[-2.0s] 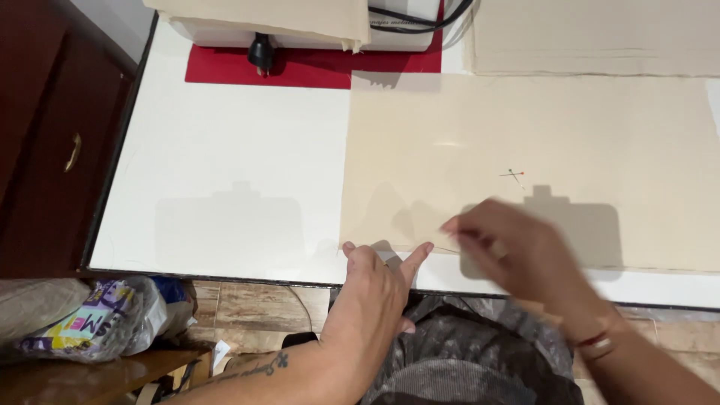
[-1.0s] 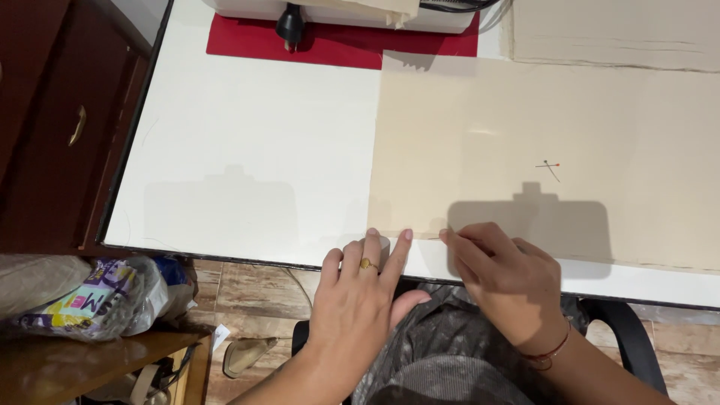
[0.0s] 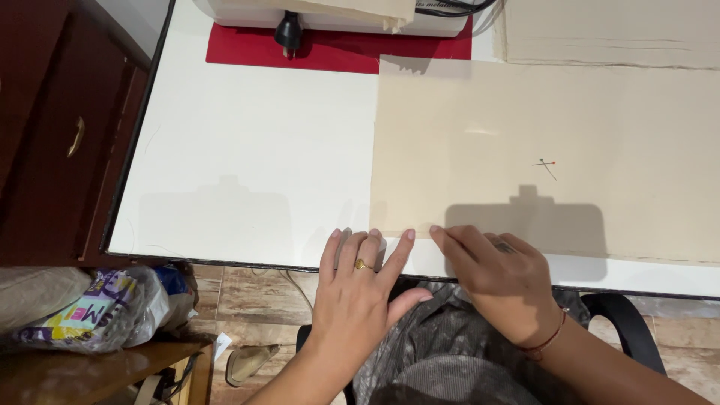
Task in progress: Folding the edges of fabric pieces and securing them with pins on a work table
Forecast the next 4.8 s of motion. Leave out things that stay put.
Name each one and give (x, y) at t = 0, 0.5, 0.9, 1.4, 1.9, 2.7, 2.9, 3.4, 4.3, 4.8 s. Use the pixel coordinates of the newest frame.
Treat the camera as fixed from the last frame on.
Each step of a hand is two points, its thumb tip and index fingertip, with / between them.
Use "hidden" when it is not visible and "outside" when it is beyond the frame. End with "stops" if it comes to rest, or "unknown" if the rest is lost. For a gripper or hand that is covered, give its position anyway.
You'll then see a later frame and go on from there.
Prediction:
left hand: (432, 292)/(408, 233) (440, 291)/(411, 234) (443, 293)/(420, 240) (444, 289)/(425, 240) (407, 275)/(387, 240) (485, 295)/(467, 244) (491, 295)/(468, 243) (494, 300)/(480, 242) (515, 315)/(501, 244) (532, 315)/(519, 245)
right hand: (461, 231)/(437, 231) (441, 227)/(446, 241) (447, 226)/(442, 231) (441, 231)/(435, 229) (445, 254)/(434, 241) (493, 249)/(498, 246) (492, 245)/(498, 246) (509, 255)/(514, 251) (534, 253)/(540, 253) (553, 254)/(557, 256)

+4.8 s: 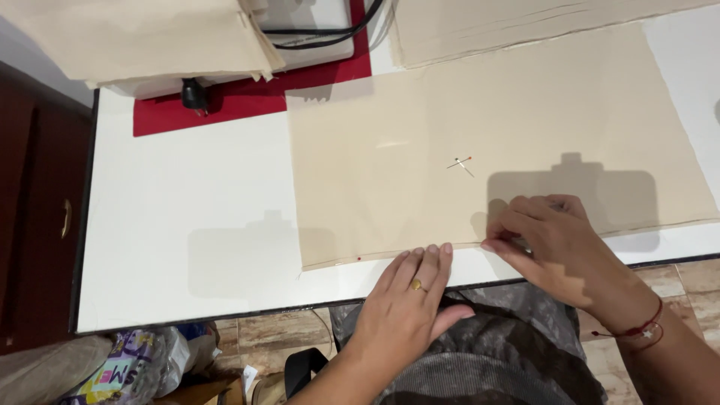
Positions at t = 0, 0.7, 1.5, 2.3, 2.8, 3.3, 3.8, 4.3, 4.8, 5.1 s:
beige fabric piece: (478, 152) (482, 153) (483, 153) (479, 154) (474, 155) (436, 183) (441, 160) stops
orange-headed pin: (461, 162) (461, 162) (461, 162) (461, 162) (461, 162) (421, 169) (524, 215) (520, 239) (504, 236) (501, 236)
left hand: (475, 313)/(447, 247) (498, 311)/(475, 245) (531, 304)/(517, 242) (558, 305)/(534, 237) (560, 304)/(547, 236) (528, 301)/(509, 236) (536, 296)/(513, 237) (536, 298)/(510, 239) (501, 305)/(474, 266) (500, 305)/(473, 268)
right hand: (491, 245)/(497, 247) (513, 243)/(516, 246) (536, 240)/(553, 238) (568, 237)/(577, 241) (522, 180)/(519, 182) (427, 166)/(433, 170) (536, 219)/(524, 212) (533, 240)/(527, 239) (523, 238)/(510, 238) (523, 244)/(507, 235)

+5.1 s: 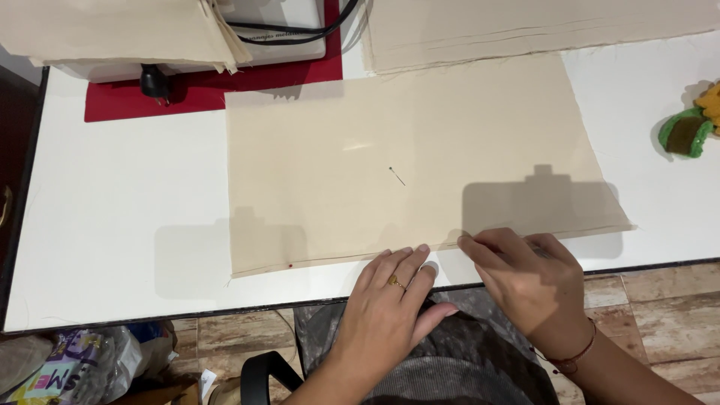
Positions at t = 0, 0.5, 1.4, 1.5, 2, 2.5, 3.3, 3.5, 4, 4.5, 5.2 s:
beige fabric piece: (409, 162) (409, 162) (410, 164) (410, 164) (409, 162) (411, 164) (414, 166) (416, 167) (410, 162) (365, 174) (342, 171)
orange-headed pin: (459, 240) (457, 241) (447, 242) (447, 241) (449, 239) (447, 242) (444, 242) (444, 243) (367, 260) stops
left hand: (456, 307)/(432, 270) (456, 307)/(435, 269) (457, 308)/(437, 269) (457, 308)/(437, 269) (454, 310)/(436, 270) (453, 307)/(432, 272) (463, 306)/(430, 284) (468, 310)/(434, 282) (433, 303)/(412, 272) (391, 297)/(368, 276) (426, 300)/(406, 260)
right hand: (479, 248)/(465, 239) (482, 248)/(460, 238) (491, 235)/(450, 239) (487, 235)/(450, 238) (483, 249)/(453, 240) (463, 239)/(449, 242) (468, 242)/(451, 241) (460, 242)/(450, 243) (460, 264)/(455, 246) (431, 272)/(418, 254) (425, 261)/(431, 249)

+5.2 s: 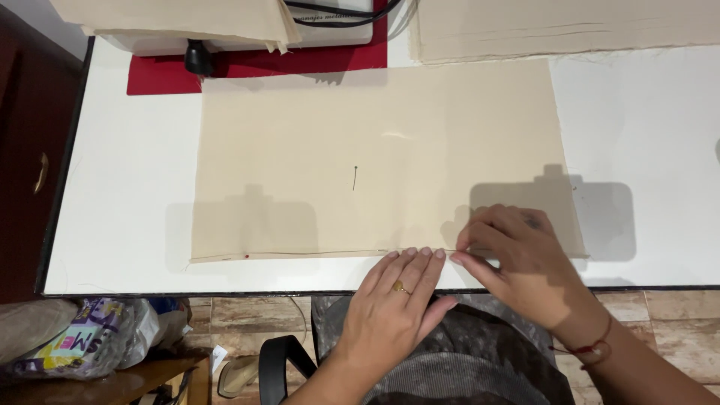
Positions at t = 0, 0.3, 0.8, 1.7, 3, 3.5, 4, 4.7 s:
beige fabric piece: (380, 161) (380, 161) (378, 161) (379, 162) (380, 161) (384, 159) (382, 159) (369, 187)
left hand: (457, 299)/(440, 257) (464, 303)/(443, 252) (485, 316)/(459, 253) (503, 314)/(494, 253) (543, 311)/(537, 250) (554, 315)/(547, 246) (563, 309)/(555, 245) (556, 295)/(556, 256)
right hand: (458, 258)/(465, 247) (469, 253)/(475, 247) (491, 252)/(495, 248) (507, 254)/(523, 251) (555, 253)/(564, 252) (565, 251)/(578, 250) (575, 246)/(580, 240) (390, 178)/(379, 178)

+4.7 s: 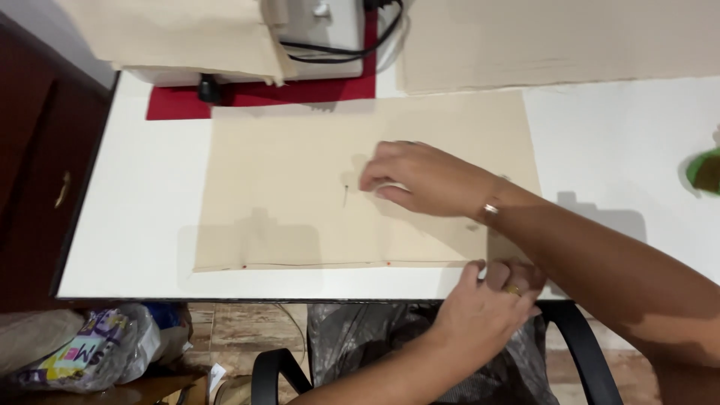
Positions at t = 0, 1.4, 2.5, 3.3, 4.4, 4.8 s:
beige fabric piece: (362, 202) (369, 176) stops
green-headed pin: (345, 195) (544, 257) (529, 257) (519, 256) (507, 254) (524, 262)
left hand: (538, 308)/(537, 270) (540, 322)/(528, 273) (535, 322)/(510, 289) (518, 314)/(495, 290) (520, 318)/(489, 303) (512, 305)/(494, 289)
right hand: (378, 193)/(368, 193) (558, 264)/(548, 257) (556, 266)/(529, 252) (538, 254)/(520, 256) (520, 261)/(513, 253) (546, 278)/(532, 266)

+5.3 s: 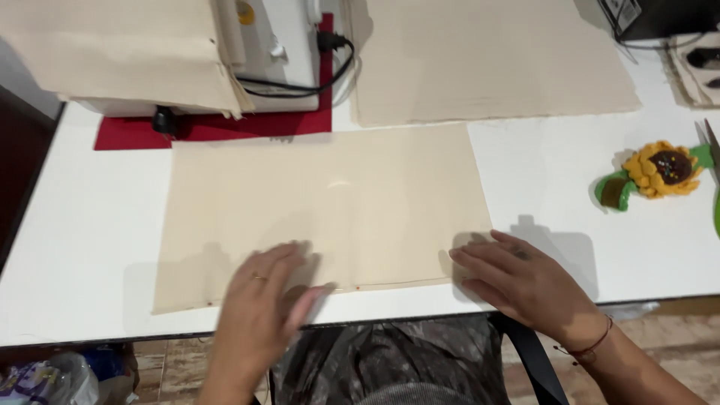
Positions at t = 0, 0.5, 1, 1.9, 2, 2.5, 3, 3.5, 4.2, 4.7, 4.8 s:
beige fabric piece: (324, 208) (318, 217) (331, 219) outside outside outside outside stops
beige fabric piece: (484, 54) (484, 54) (484, 54) (484, 54) (484, 54) (484, 54) (484, 54) (484, 54) (501, 44) (473, 157) (461, 172)
left hand: (324, 293)/(306, 246) (287, 296)/(277, 250) (247, 178)/(229, 152) (18, 144)/outside outside outside (104, 128)/(93, 103) (231, 216)/(240, 181) (369, 206)/(380, 181) (422, 237)/(438, 208) (392, 267)/(416, 233)
right hand: (465, 284)/(453, 257) (494, 248)/(458, 246) (485, 256)/(487, 249) unknown

